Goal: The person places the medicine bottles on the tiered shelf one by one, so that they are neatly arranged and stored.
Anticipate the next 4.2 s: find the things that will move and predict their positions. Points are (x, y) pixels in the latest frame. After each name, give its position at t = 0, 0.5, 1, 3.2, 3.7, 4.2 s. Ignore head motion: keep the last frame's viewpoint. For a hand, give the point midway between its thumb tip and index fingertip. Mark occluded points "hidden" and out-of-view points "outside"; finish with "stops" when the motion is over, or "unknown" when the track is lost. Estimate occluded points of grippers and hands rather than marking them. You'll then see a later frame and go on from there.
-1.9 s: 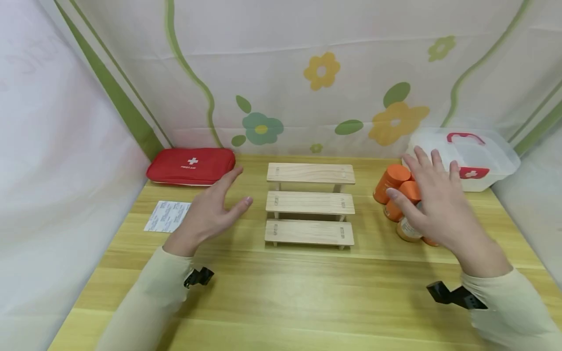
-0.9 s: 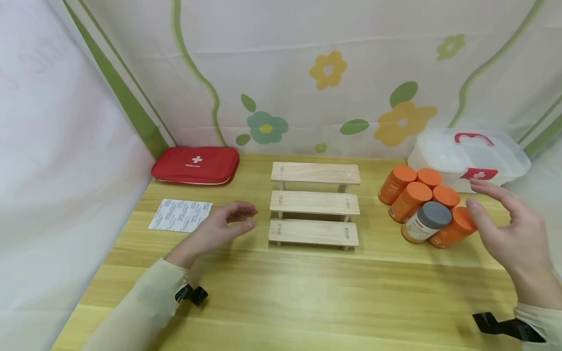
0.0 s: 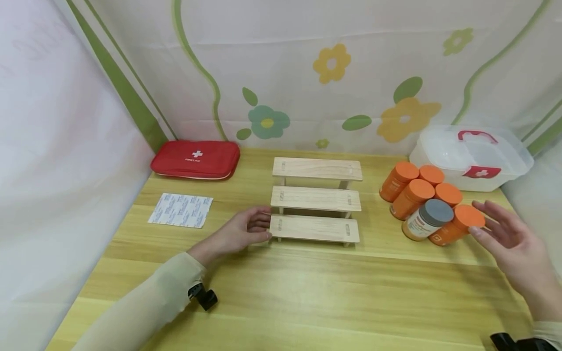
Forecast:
orange medicine bottle: (458, 225) (458, 225) (456, 222) (461, 172) (405, 161) (363, 153)
right hand: (483, 217) (472, 218) (468, 221) (477, 162) (424, 151) (377, 146)

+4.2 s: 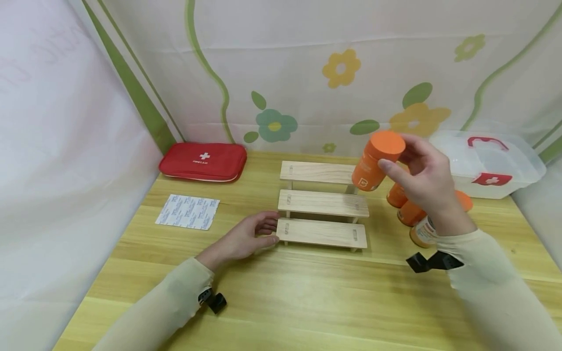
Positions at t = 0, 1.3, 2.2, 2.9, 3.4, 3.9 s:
orange medicine bottle: (377, 161) (305, 151) (295, 153) stops
right hand: (387, 152) (309, 141) (295, 143) (313, 148) (339, 156) (366, 170)

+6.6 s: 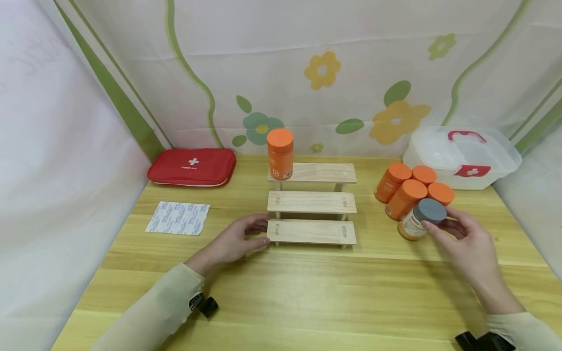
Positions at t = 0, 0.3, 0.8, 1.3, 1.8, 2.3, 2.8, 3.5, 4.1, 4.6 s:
gray-capped medicine bottle: (421, 219) (421, 219) (420, 221) (421, 220) (418, 211) (414, 200) (406, 188) (387, 169) (363, 156) (348, 153)
right hand: (438, 217) (436, 218) (436, 220) (435, 220) (433, 211) (429, 198) (420, 181) (398, 159) (372, 145) (357, 143)

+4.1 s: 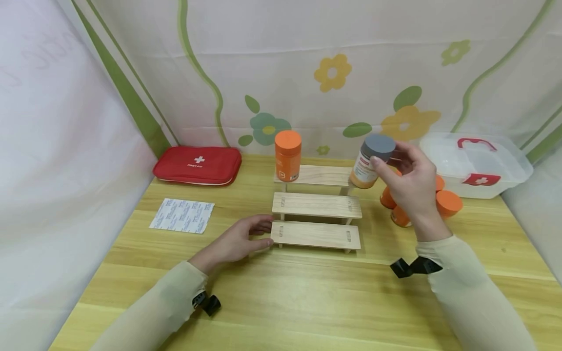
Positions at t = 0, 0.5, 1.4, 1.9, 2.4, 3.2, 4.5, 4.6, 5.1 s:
gray-capped medicine bottle: (371, 161) (356, 157) stops
right hand: (381, 151) (366, 147) (367, 149) (390, 159) (418, 175) (459, 194) (448, 208) stops

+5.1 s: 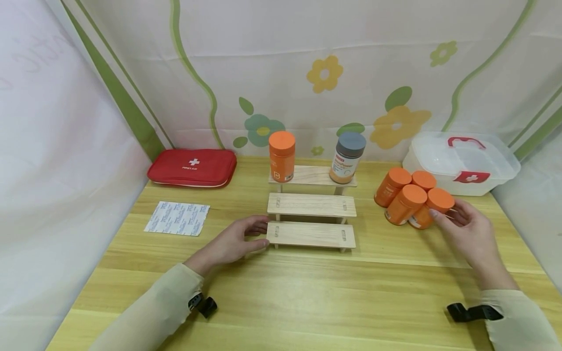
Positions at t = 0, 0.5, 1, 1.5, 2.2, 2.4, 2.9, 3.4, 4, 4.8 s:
orange medicine bottle: (432, 209) (437, 208) (455, 204) (460, 201) (459, 188) (451, 186) (430, 188) (404, 192) (369, 190) (318, 193)
right hand: (441, 205) (449, 204) (471, 199) (479, 193) (478, 180) (468, 179) (445, 181) (417, 183) (380, 185) (325, 189)

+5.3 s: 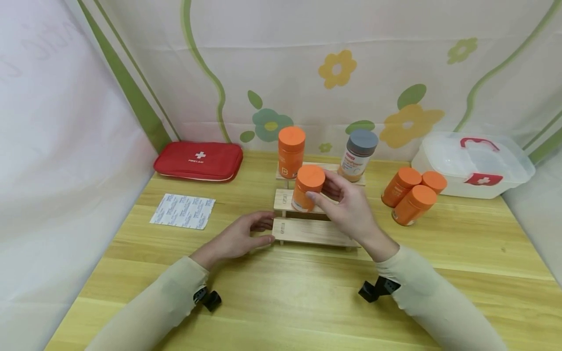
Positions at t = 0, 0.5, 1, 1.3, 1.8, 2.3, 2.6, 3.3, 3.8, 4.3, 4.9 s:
orange medicine bottle: (307, 188) (296, 187) (293, 186) stops
right hand: (312, 184) (299, 180) (297, 180) (298, 187) (299, 189) (318, 193) (340, 192) (395, 199) (433, 203) (445, 203) (433, 201)

